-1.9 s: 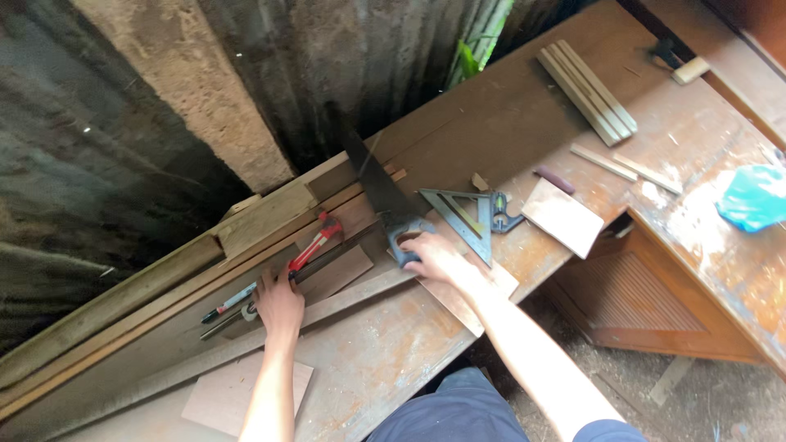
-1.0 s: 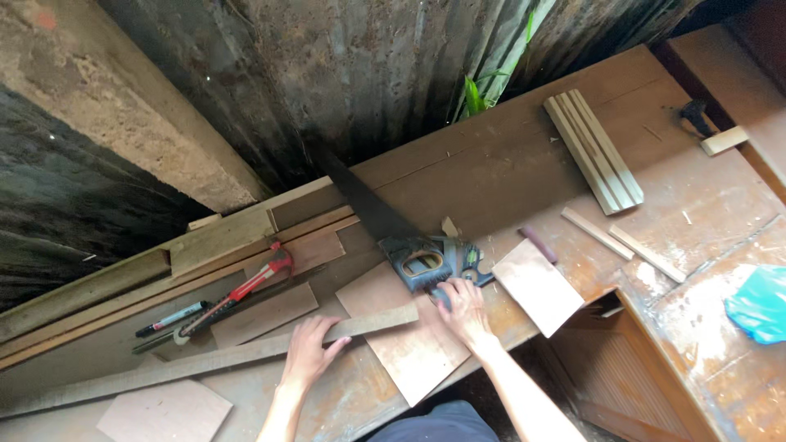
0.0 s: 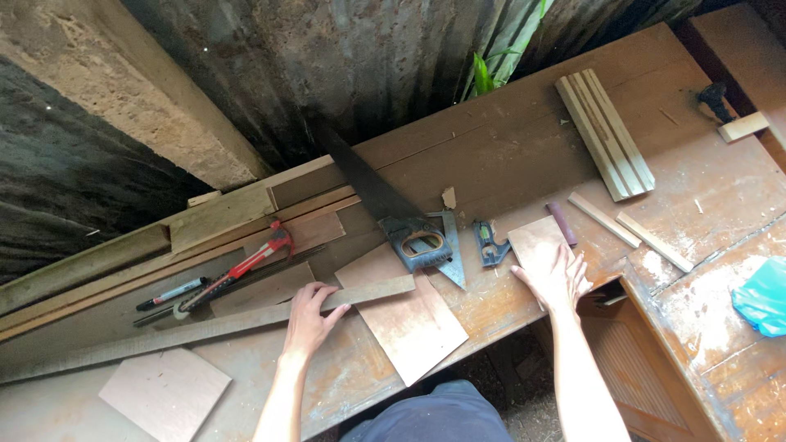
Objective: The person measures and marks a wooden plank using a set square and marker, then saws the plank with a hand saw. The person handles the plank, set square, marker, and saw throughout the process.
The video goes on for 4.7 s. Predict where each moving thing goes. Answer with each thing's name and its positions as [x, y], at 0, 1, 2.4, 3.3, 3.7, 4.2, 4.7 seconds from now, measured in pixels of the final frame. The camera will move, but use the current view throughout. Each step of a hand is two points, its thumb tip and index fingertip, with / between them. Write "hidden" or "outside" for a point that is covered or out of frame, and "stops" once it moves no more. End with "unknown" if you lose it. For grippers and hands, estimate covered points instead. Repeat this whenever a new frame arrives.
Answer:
long narrow wooden plank: [196, 331] [176, 357] [117, 398] [118, 380] stops
small rectangular plywood piece: [547, 258] [419, 303] [415, 279] [383, 277] stops
thick squarish plywood board: [166, 393] [166, 393] [166, 393] [189, 399] [182, 432] [203, 426] [336, 331]
left hand: [346, 308]/[334, 289] [352, 336]/[334, 318] [297, 366]/[288, 356] [189, 440]/[180, 441] outside outside [237, 394]/[233, 376]
right hand: [512, 269]/[567, 242] [408, 350]/[427, 284] [423, 284]/[436, 268] [209, 420]/[210, 384] [193, 406]/[212, 400] [193, 402]/[206, 390] [352, 313]/[369, 300]

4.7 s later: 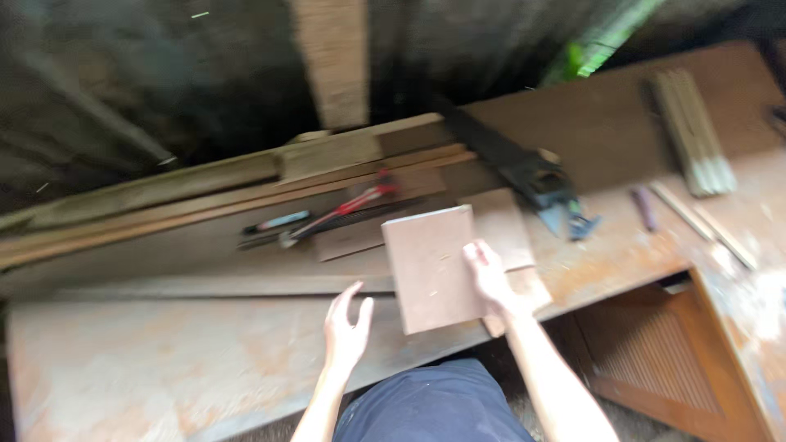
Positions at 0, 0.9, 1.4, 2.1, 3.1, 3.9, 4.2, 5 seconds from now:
long narrow wooden plank: [221, 286] [274, 287] [243, 277] [239, 265] [278, 265] [299, 265] stops
thick squarish plywood board: [435, 269] [542, 250] [510, 258] [505, 267] [530, 265] [544, 280] stops
left hand: [370, 303]/[361, 287] [469, 299]/[467, 279] [423, 284]/[419, 266] [418, 263]/[410, 235] [471, 268]/[461, 244] [484, 267]/[473, 241] stops
right hand: [467, 249]/[474, 243] [559, 217]/[542, 222] [529, 228]/[519, 231] [523, 238]/[509, 243] [520, 253]/[506, 254] [525, 251]/[509, 260] [526, 248]/[509, 259] [537, 250]/[522, 262]

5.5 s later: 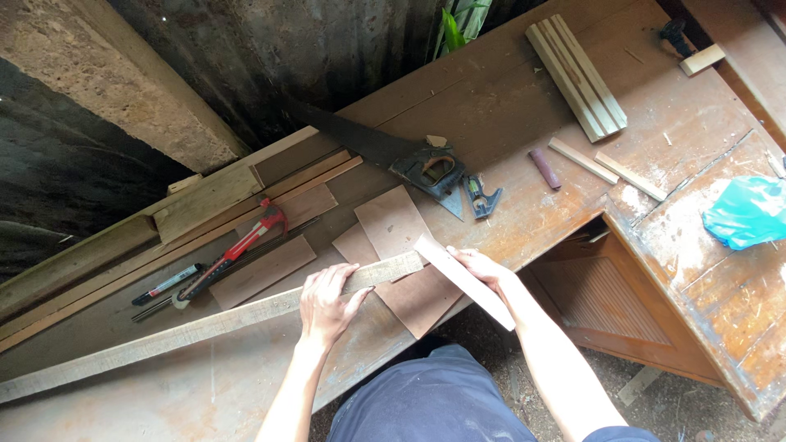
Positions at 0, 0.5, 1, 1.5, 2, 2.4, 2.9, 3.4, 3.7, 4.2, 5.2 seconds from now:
long narrow wooden plank: [203, 329] [216, 317] [232, 314] [240, 294] [262, 284] [247, 281] [239, 311] [229, 332] [187, 341] [151, 414] outside
triangular metal set square: [452, 200] [452, 200] [452, 194] [451, 187] [451, 181] [453, 183] [480, 133] [413, 246] [391, 261] [351, 296] [321, 301]
thick squarish plywood board: [464, 282] [487, 252] [513, 233] stops
left hand: [371, 291]/[354, 267] [374, 279]/[361, 262] [383, 283]/[368, 264] [391, 255]/[376, 237] [397, 250]/[382, 233] [404, 248]/[388, 230] [412, 288]/[397, 268] [399, 302]/[377, 274] [317, 331]/[283, 305] [323, 378]/[286, 373] [196, 395]/[168, 395]
right hand: [448, 250]/[441, 266] [503, 217]/[505, 218] [459, 192]/[469, 168] [439, 201]/[458, 161] [459, 167]/[464, 163] [453, 159]/[469, 160] [493, 126]/[503, 127] [429, 226]/[427, 222] [400, 241]/[395, 244] [350, 274]/[348, 276] [325, 279]/[323, 279]

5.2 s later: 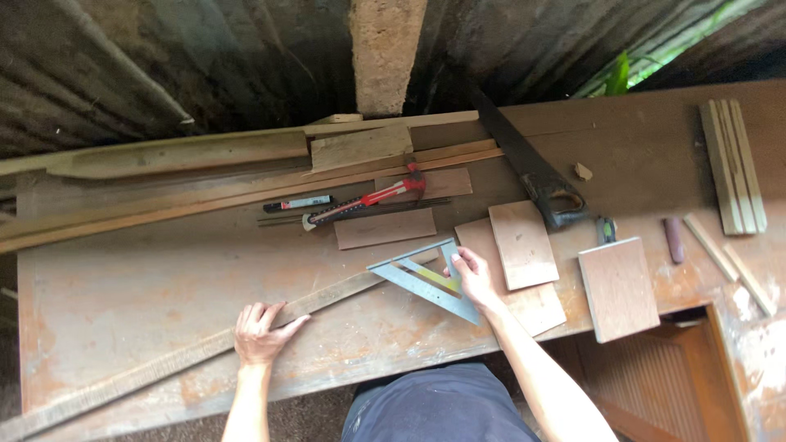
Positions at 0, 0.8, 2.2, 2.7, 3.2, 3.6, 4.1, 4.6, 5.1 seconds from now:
long narrow wooden plank: [215, 345] [272, 314] [291, 308] stops
triangular metal set square: [432, 274] [428, 268] [410, 259] [403, 260] [411, 259] stops
left hand: [305, 317]/[279, 307] [395, 264]/[389, 251] [392, 222]/[388, 213] [384, 271]/[370, 270] [427, 264]/[424, 236] [425, 267]/[424, 246] [421, 269]/[426, 247] stops
right hand: [453, 256]/[446, 255] [443, 265]/[446, 248] [428, 262]/[443, 244] stops

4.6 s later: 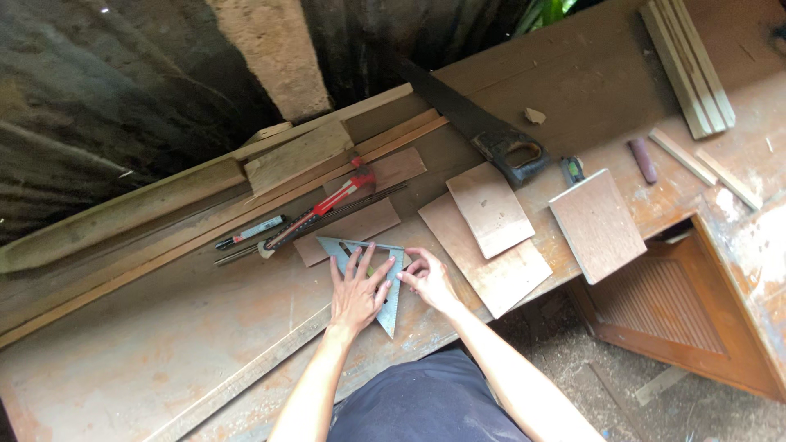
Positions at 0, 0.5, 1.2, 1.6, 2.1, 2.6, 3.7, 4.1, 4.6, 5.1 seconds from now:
left hand: [390, 284]/[393, 259] [392, 284]/[394, 260] [392, 286]/[394, 261] [393, 285]/[393, 262] [393, 287]/[395, 262] [393, 287]/[394, 262] [397, 288]/[393, 263] [402, 288]/[394, 263] [392, 274]/[379, 241] [396, 275]/[388, 243]

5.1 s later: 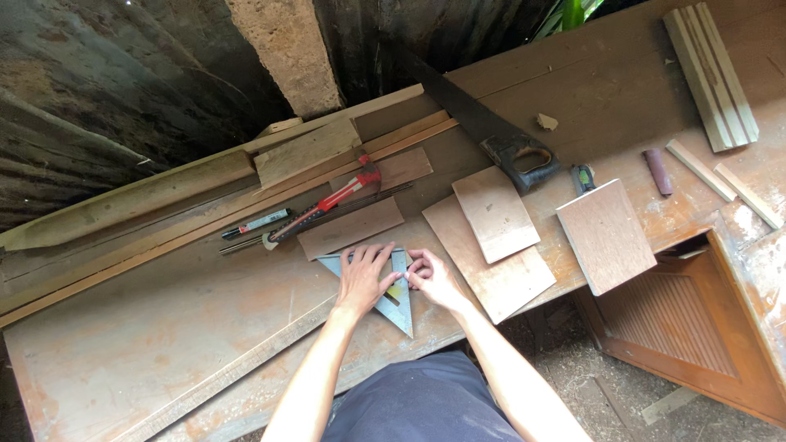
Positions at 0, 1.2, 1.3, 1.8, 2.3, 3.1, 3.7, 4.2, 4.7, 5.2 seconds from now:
triangular metal set square: [378, 281] [380, 283] [379, 283] [378, 283] [380, 278] [381, 260] stops
left hand: [398, 277]/[391, 244] [401, 275]/[390, 245] [402, 275]/[390, 245] [409, 291]/[391, 242] [410, 287]/[395, 234] [391, 235]/[391, 228] [390, 235]/[389, 229] [396, 244]/[389, 229] stops
right hand: [407, 274]/[409, 254] [408, 273]/[406, 252] [408, 273]/[407, 253] [407, 273]/[407, 253] [407, 270]/[410, 250] [407, 257]/[411, 240] stops

